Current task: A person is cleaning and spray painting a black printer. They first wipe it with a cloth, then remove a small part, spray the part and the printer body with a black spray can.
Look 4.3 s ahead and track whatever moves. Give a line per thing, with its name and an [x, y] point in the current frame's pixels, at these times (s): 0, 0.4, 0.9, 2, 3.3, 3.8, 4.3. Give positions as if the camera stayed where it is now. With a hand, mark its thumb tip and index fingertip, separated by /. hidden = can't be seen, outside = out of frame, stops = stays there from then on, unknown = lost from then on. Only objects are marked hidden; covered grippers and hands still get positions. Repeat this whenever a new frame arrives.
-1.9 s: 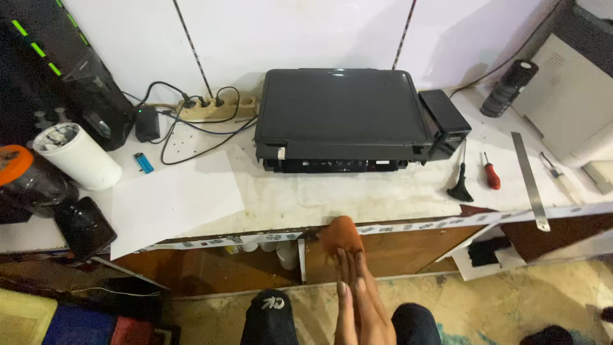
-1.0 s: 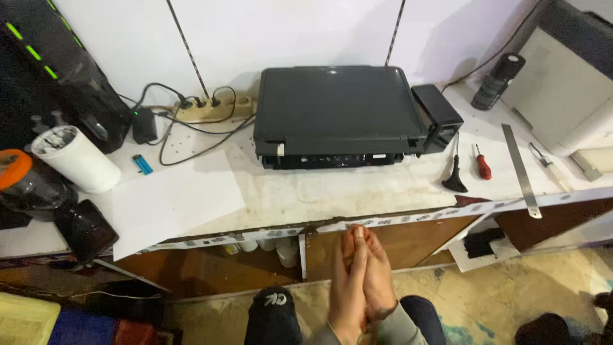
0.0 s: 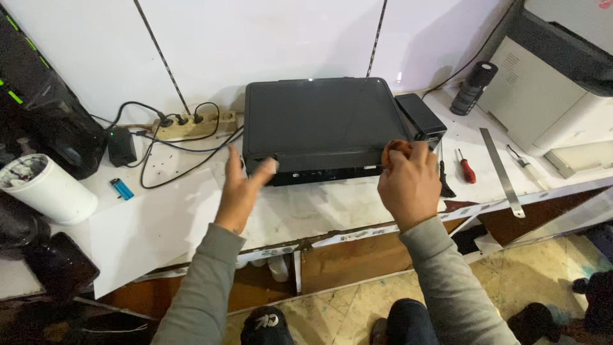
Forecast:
orange cloth: [395, 151] [343, 196] [349, 152] [496, 239] [511, 154] stops
black spray can: [471, 92] [471, 92] [471, 92] [471, 92] [471, 92] [524, 45] [418, 177]
black spray can cap: [484, 73] [484, 73] [484, 73] [484, 73] [484, 73] [555, 36] [424, 184]
left hand: [274, 161]/[230, 145] [269, 172]/[241, 143] [278, 170]/[244, 142] [356, 183]/[316, 152] unknown
right hand: [389, 175]/[392, 159] [301, 176]/[297, 170] [351, 176]/[350, 159] [478, 246]/[492, 229] [483, 96]/[507, 93] [498, 48]/[528, 39] [415, 178]/[427, 158]

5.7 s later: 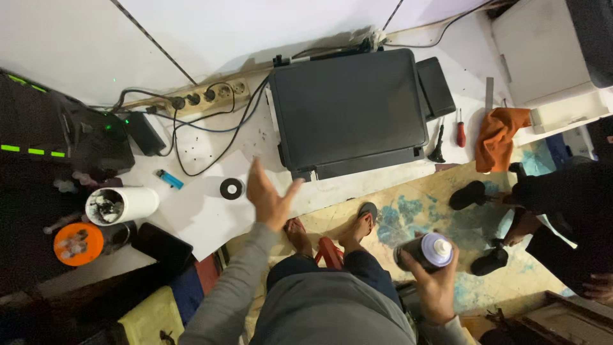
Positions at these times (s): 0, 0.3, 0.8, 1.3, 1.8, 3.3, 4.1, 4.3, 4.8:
black spray can: [423, 253] [411, 259] [410, 253] [399, 251] [398, 236] [383, 281] [442, 293] [465, 289] [507, 280]
left hand: [301, 180]/[256, 158] [276, 174]/[261, 166] [289, 172]/[268, 151] [228, 188]/[219, 183] [390, 254]/[353, 207] [337, 261]/[332, 244] [371, 158]/[364, 153] [417, 149]/[393, 151] [424, 146]/[404, 151]
right hand: [405, 256]/[434, 236] [391, 268]/[416, 243] [390, 260]/[415, 236] [383, 260]/[403, 234] [440, 212]/[393, 206] [419, 262]/[379, 263] [474, 276]/[440, 270] [497, 275]/[461, 269] [538, 265]/[498, 261]

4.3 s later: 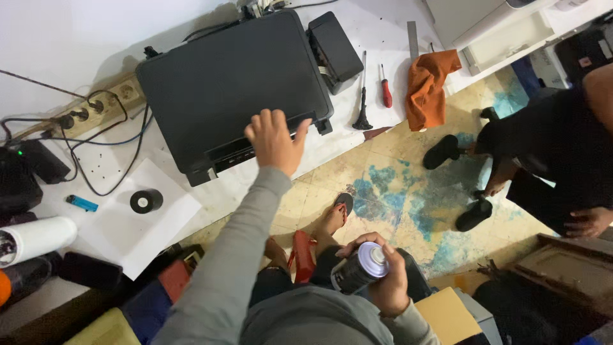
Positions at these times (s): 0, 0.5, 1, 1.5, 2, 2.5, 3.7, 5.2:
black spray can: [360, 268] [411, 250] [403, 254] [409, 260] [405, 252] [400, 242] [279, 255] [214, 268]
long black plastic printer strip: [257, 146] [260, 141] [295, 112] [248, 103] [224, 171] [294, 192] [271, 163] [271, 163]
left hand: [308, 121]/[284, 128] [323, 115]/[298, 125] [350, 130]/[364, 130] [299, 89]/[309, 94] [182, 127]/[179, 131] [250, 196]/[254, 201] [220, 262]/[219, 261] [182, 334]/[185, 333]
right hand: [387, 248]/[356, 247] [437, 228]/[403, 230] [427, 231]/[396, 233] [435, 236]/[404, 239] [430, 225]/[400, 228] [418, 214]/[393, 223] [284, 229]/[272, 228] [224, 232]/[205, 244]

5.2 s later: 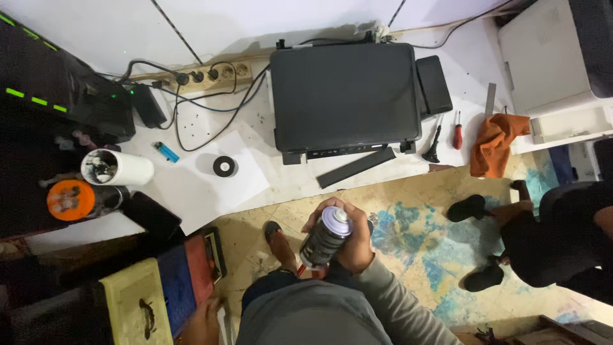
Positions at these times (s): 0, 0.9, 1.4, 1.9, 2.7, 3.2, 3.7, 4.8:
black spray can: [326, 236] [318, 210] [307, 194] [310, 184] [308, 181] [311, 175] [308, 182] [378, 181]
left hand: [217, 302]/[218, 302] [207, 304]/[200, 296] [202, 307]/[201, 304] unknown
right hand: [345, 207]/[319, 213] [316, 195]/[318, 198] [300, 181]/[309, 189] [301, 172]/[311, 179] [298, 169]/[309, 176] [296, 167]/[312, 170] [296, 172]/[310, 176] [376, 165]/[381, 176]

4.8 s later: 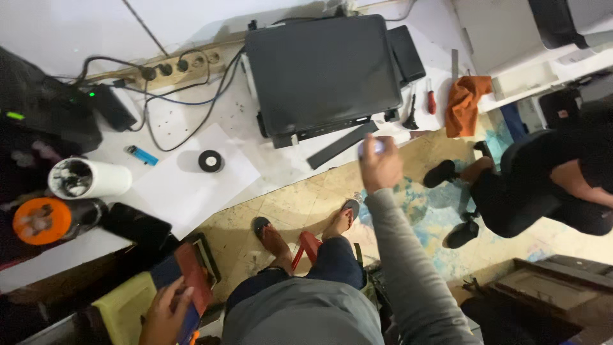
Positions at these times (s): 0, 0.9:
black spray can: [372, 150] [414, 139]
right hand: [369, 134]/[373, 146] [412, 127]/[412, 137]

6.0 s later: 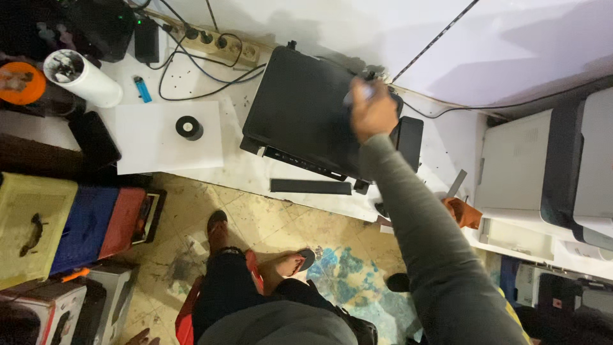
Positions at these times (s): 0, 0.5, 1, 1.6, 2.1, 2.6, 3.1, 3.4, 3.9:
black spray can: [360, 96] [319, 96] [276, 126] [281, 73] [272, 110] [316, 91] [251, 158] [283, 153] [248, 166]
right hand: [357, 84]/[365, 89] [315, 98]/[333, 100] [274, 123]/[291, 131] [272, 68]/[296, 84] [258, 94]/[280, 109] [326, 64]/[332, 82] [241, 145]/[256, 153] [281, 140]/[293, 148] [243, 153]/[254, 163]

